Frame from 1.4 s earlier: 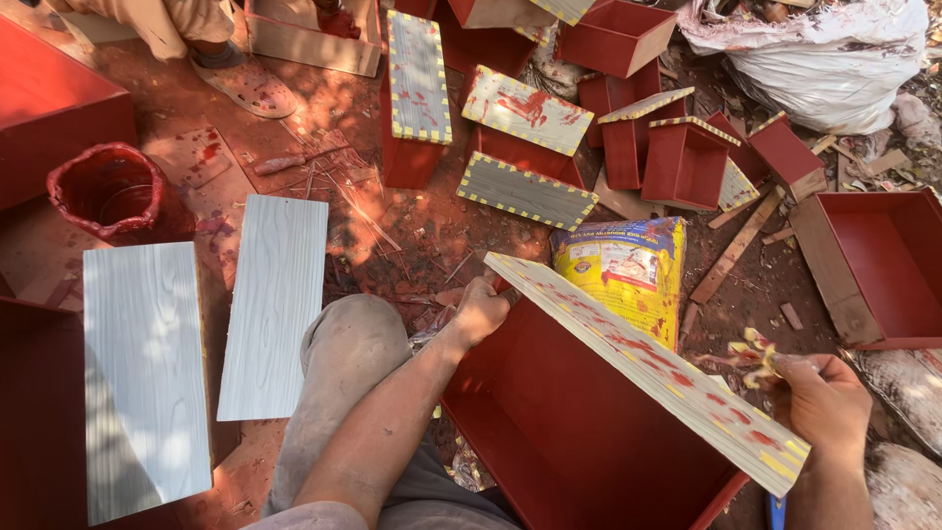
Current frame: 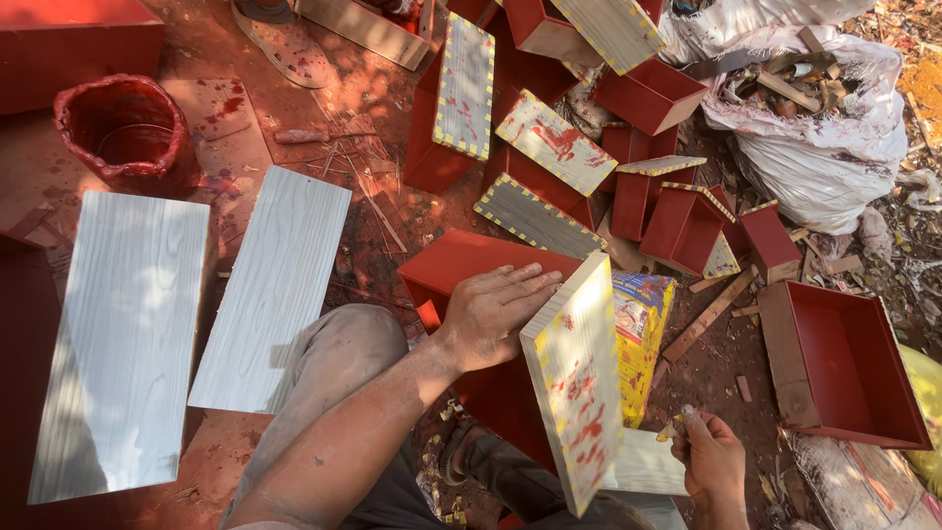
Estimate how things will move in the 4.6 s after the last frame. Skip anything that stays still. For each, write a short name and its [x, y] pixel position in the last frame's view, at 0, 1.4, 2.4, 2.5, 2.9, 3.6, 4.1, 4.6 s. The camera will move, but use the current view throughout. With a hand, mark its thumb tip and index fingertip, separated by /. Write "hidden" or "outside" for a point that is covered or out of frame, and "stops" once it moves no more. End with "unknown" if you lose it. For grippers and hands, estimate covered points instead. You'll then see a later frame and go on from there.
red drawer with pale wood-grain front: [523, 353] [469, 306] [464, 292] stops
clear plastic film edged with striped tape: [577, 383] [518, 341] [510, 325] stops
left hand: [538, 321]/[556, 284] [482, 324]/[515, 303] [477, 290]/[506, 273] stops
right hand: [689, 409]/[686, 416] [521, 351]/[524, 332] [507, 318]/[504, 314] [507, 312]/[504, 313] [505, 310]/[503, 311] [501, 311]/[500, 309] [502, 310]/[500, 306] [509, 309]/[511, 308]

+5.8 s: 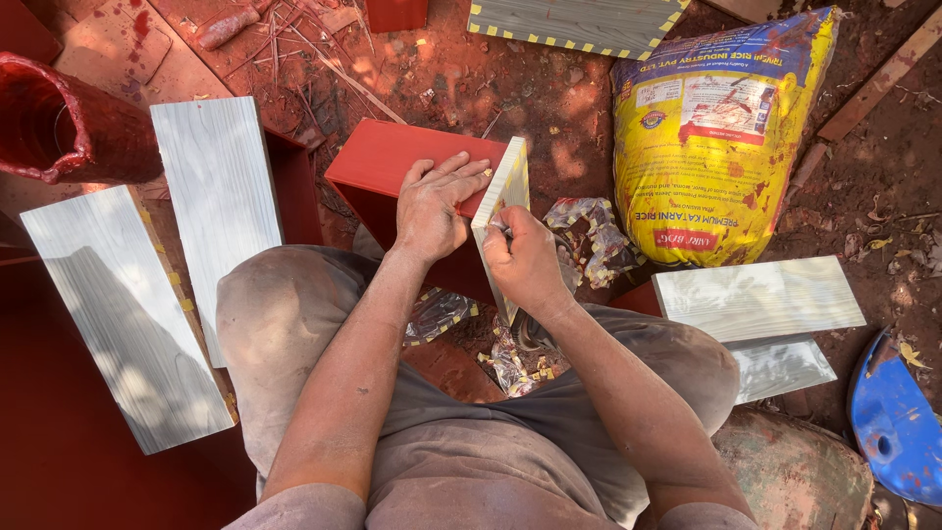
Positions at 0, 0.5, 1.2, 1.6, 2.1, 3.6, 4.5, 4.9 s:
red drawer with pale wood-grain front: [442, 211] [440, 208] [443, 207] [446, 206] [451, 205] [458, 206] stops
right hand: [493, 229]/[498, 226] [507, 223]/[506, 224] [510, 218]/[507, 222] [510, 207]/[513, 203] [509, 205]/[508, 210] [513, 189]/[510, 188] [521, 176]/[518, 176] [516, 172]/[513, 174]

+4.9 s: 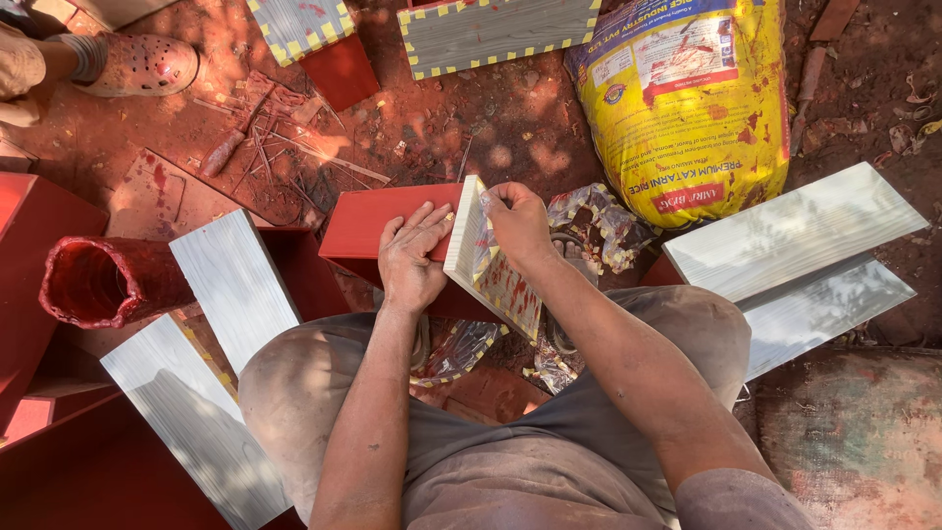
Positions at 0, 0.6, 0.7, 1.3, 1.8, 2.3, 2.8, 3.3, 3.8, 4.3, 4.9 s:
red drawer with pale wood-grain front: [437, 247] [439, 238] [439, 236] [477, 228] [466, 232] [459, 233] [448, 232] stops
clear plastic film edged with striped tape: [496, 265] [496, 256] [495, 254] [509, 236] [509, 238] [514, 248] [500, 242] [501, 240] [504, 245] [505, 237] [535, 241]
left hand: [448, 240]/[454, 220] [445, 237]/[446, 208] [447, 234]/[444, 207] [433, 193]/[401, 171] [441, 161]/[419, 157] [437, 161]/[412, 168] [425, 156]/[400, 164] [435, 154]/[419, 173] [440, 153]/[418, 165] [433, 155]/[422, 181] [426, 154]/[411, 178]
right hand: [486, 195]/[485, 197] [476, 208]/[477, 212] [468, 209]/[466, 208] [464, 201]/[459, 200] [465, 195]/[463, 207] [489, 200]/[478, 205] [501, 195]/[501, 200] [490, 176]/[487, 174] [481, 184]/[481, 197] [509, 194]/[502, 200] [572, 206]/[567, 213]

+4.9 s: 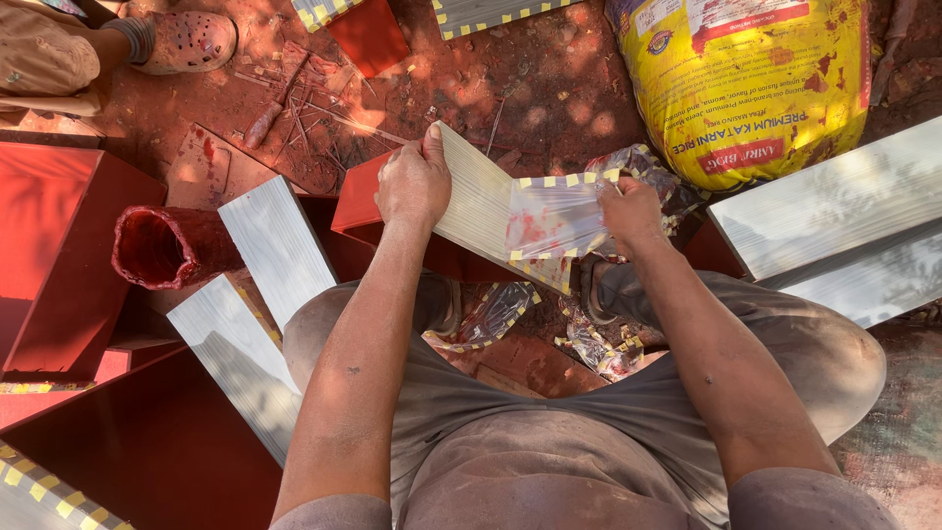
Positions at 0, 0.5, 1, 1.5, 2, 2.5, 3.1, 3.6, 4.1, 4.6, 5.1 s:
clear plastic film edged with striped tape: [556, 221] [584, 229] [557, 237] [547, 245] [570, 239] [602, 242] [596, 241] [593, 245] [592, 243] [580, 246] [590, 243]
left hand: [433, 130]/[424, 155] [438, 129]/[418, 150] [444, 130]/[426, 155] [447, 133]/[425, 156] [446, 132]/[418, 148] [440, 132]/[414, 150] [445, 128]/[423, 151] [445, 130]/[422, 149] [446, 129]/[428, 149] [444, 127]/[428, 158] [440, 120]/[413, 136]
right hand: [597, 184]/[592, 191] [634, 193]/[633, 201] [614, 178]/[645, 182] [533, 232]/[532, 238] [581, 236]/[581, 240] [633, 243]/[637, 244] [576, 247]/[578, 243] [534, 277]/[538, 274] [571, 282]/[573, 280] [592, 254]/[605, 242] [565, 259]/[566, 268]

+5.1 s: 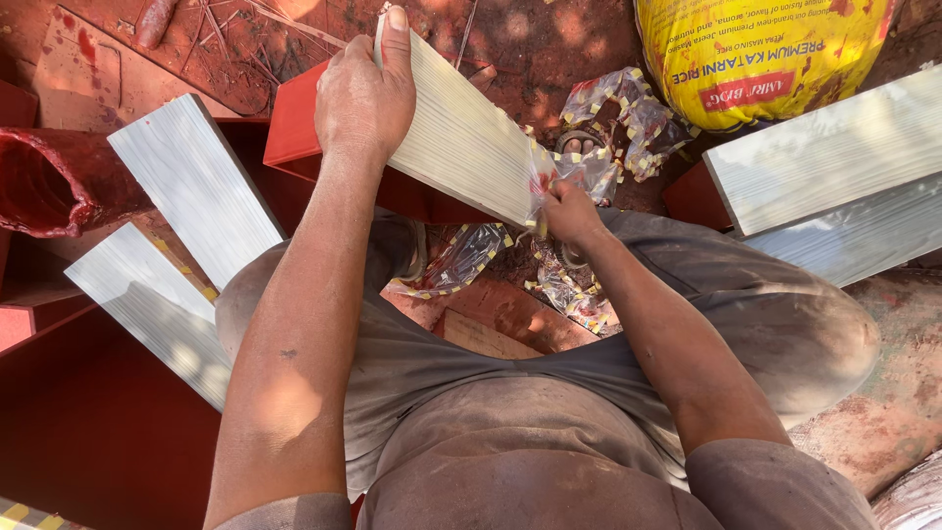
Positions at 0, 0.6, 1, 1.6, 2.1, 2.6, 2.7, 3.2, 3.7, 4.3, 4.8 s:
red drawer with pale wood-grain front: [415, 128] [411, 133] [416, 127] [415, 134] [408, 132] [407, 134] [410, 135] [404, 135] [398, 136] [402, 139] [408, 136]
clear plastic film edged with striped tape: [570, 177] [565, 181] [559, 196] [562, 205] [567, 206] [544, 220] [546, 222] [539, 224] [555, 220] [560, 213] [601, 160]
left hand: [397, 19]/[363, 41] [404, 24]/[375, 45] [394, 26]/[378, 59] [398, 24]/[367, 45] [398, 25]/[377, 57] [398, 30]/[380, 65] [399, 25]/[375, 55] [397, 33]/[377, 66] [391, 30]/[361, 49] [373, 27]/[372, 77] [381, 25]/[377, 84]
right hand: [542, 194]/[542, 204] [534, 156]/[560, 144] [549, 166]/[552, 174] [582, 211]/[588, 217] [589, 200]/[608, 181] [530, 225]/[536, 218] [540, 225]/[545, 220] [537, 223]/[544, 228] [586, 200]/[599, 192] [569, 215]/[579, 217] [641, 158]/[642, 158]

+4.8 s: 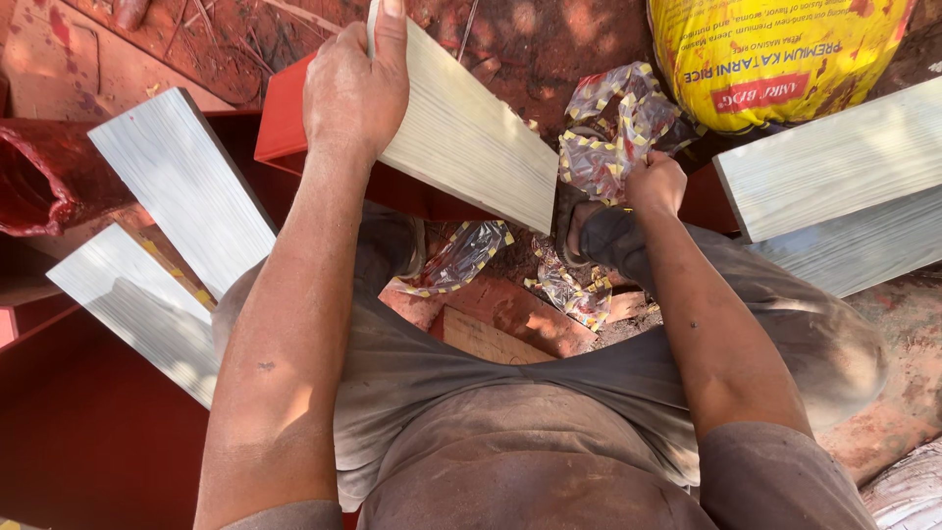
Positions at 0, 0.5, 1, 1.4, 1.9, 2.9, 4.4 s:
red drawer with pale wood-grain front: [412, 125] [413, 129] [407, 133] [420, 139] [424, 129] [226, 68] [155, 38]
clear plastic film edged with striped tape: [601, 162] [569, 104] stops
left hand: [392, 6]/[381, 69] [392, 12]/[384, 69] [392, 13]/[383, 67] [402, 12]/[370, 41] outside/[322, 48] outside [254, 45]/[191, 17]
right hand: [638, 163]/[639, 163] [693, 114]/[697, 106] [694, 125]/[700, 111] [555, 192]/[550, 199] [588, 153]/[581, 162] [386, 136]/[396, 126] outside

